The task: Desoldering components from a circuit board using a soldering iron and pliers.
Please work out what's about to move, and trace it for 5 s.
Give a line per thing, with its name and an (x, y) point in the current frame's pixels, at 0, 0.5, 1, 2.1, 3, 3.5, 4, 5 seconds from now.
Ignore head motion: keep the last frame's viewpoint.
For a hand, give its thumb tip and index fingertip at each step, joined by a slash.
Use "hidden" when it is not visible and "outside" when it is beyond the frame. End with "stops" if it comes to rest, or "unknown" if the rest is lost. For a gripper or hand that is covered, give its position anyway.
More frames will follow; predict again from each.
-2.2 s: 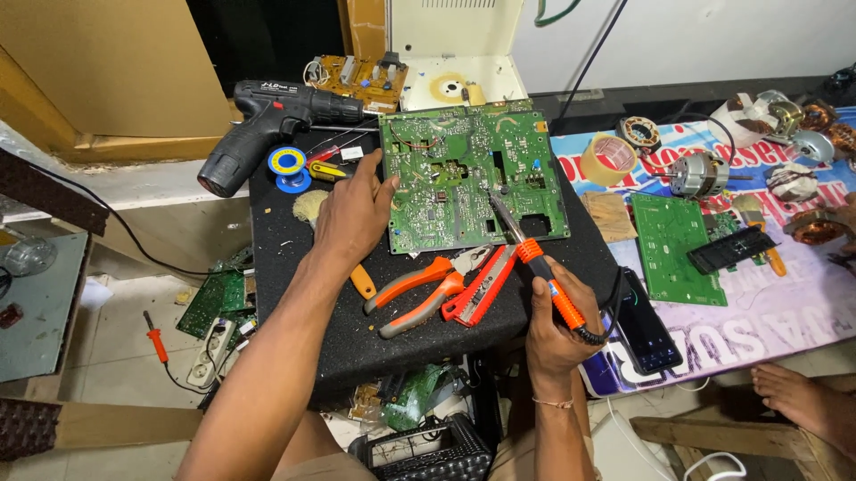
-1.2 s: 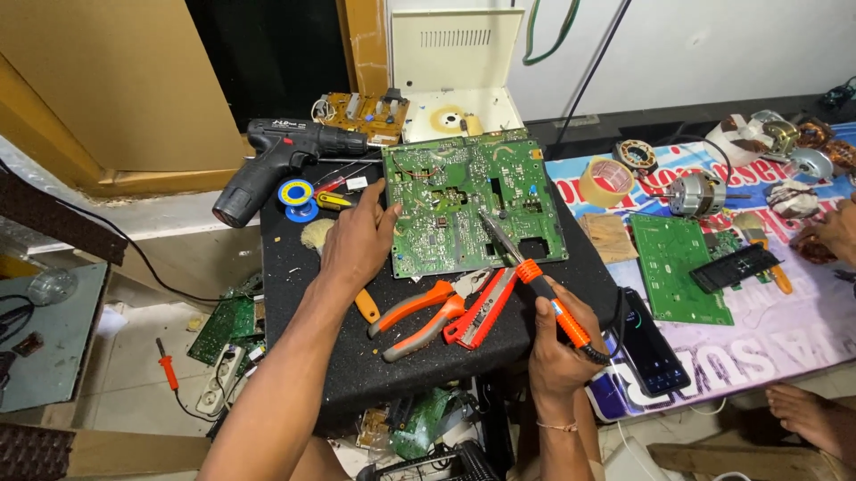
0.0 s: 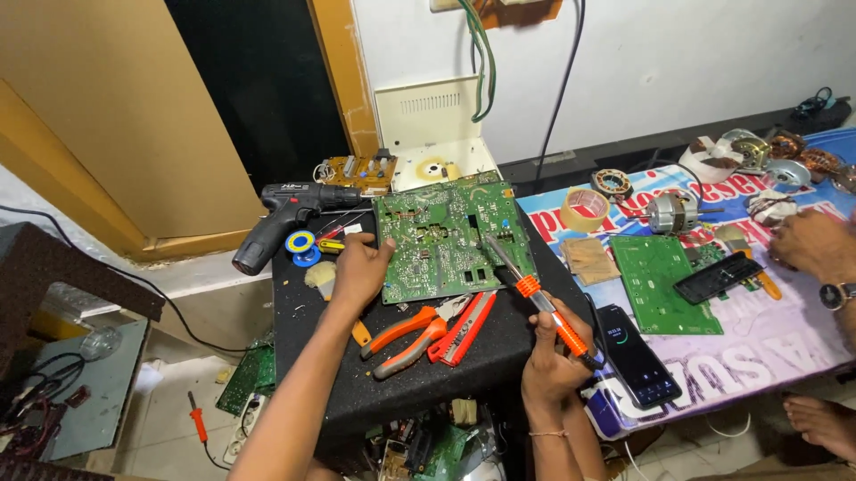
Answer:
orange and black soldering iron: (538, 298) (551, 300) (563, 303) (583, 308) (589, 307) (593, 308) (596, 309) (618, 316)
large green circuit board with cutouts: (451, 240) (449, 240) (444, 234) (377, 246) stops
left hand: (389, 244)/(368, 242) (387, 227)/(387, 250) (381, 217)/(366, 219) (311, 239)/(314, 248) (329, 254)/(301, 259) (458, 249)/(454, 234) (472, 259)/(463, 247) (490, 252)/(483, 258)
right hand: (539, 316)/(555, 306) (563, 321)/(574, 308) (582, 323)/(582, 308) (609, 324)/(603, 317) (615, 328)/(611, 319) (618, 329)/(615, 321) (621, 332)/(623, 322) (647, 340)/(641, 330)

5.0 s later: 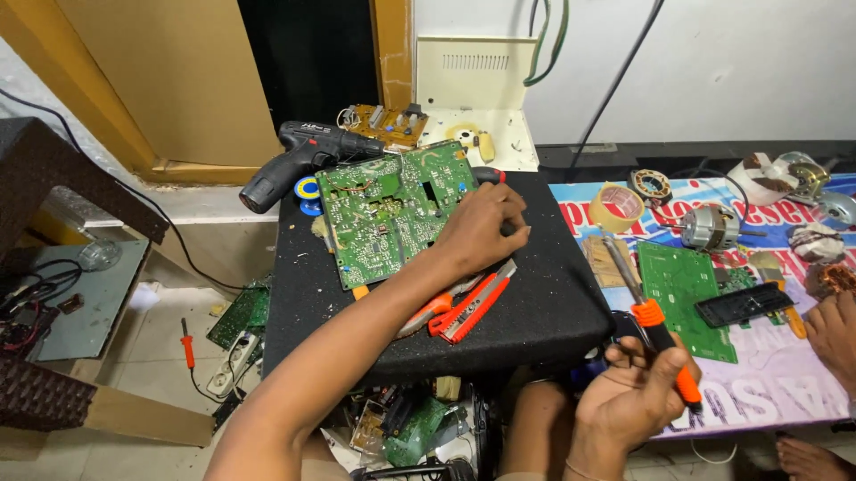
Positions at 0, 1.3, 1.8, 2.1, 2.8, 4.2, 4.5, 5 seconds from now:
orange and black soldering iron: (653, 325) (500, 226) (488, 235) stops
left hand: (525, 232)/(515, 238) (402, 186)/(408, 175) (409, 203)/(413, 196) (408, 205)/(413, 198) stops
right hand: (682, 356)/(674, 345) (519, 227)/(520, 227) (503, 234)/(507, 232) stops

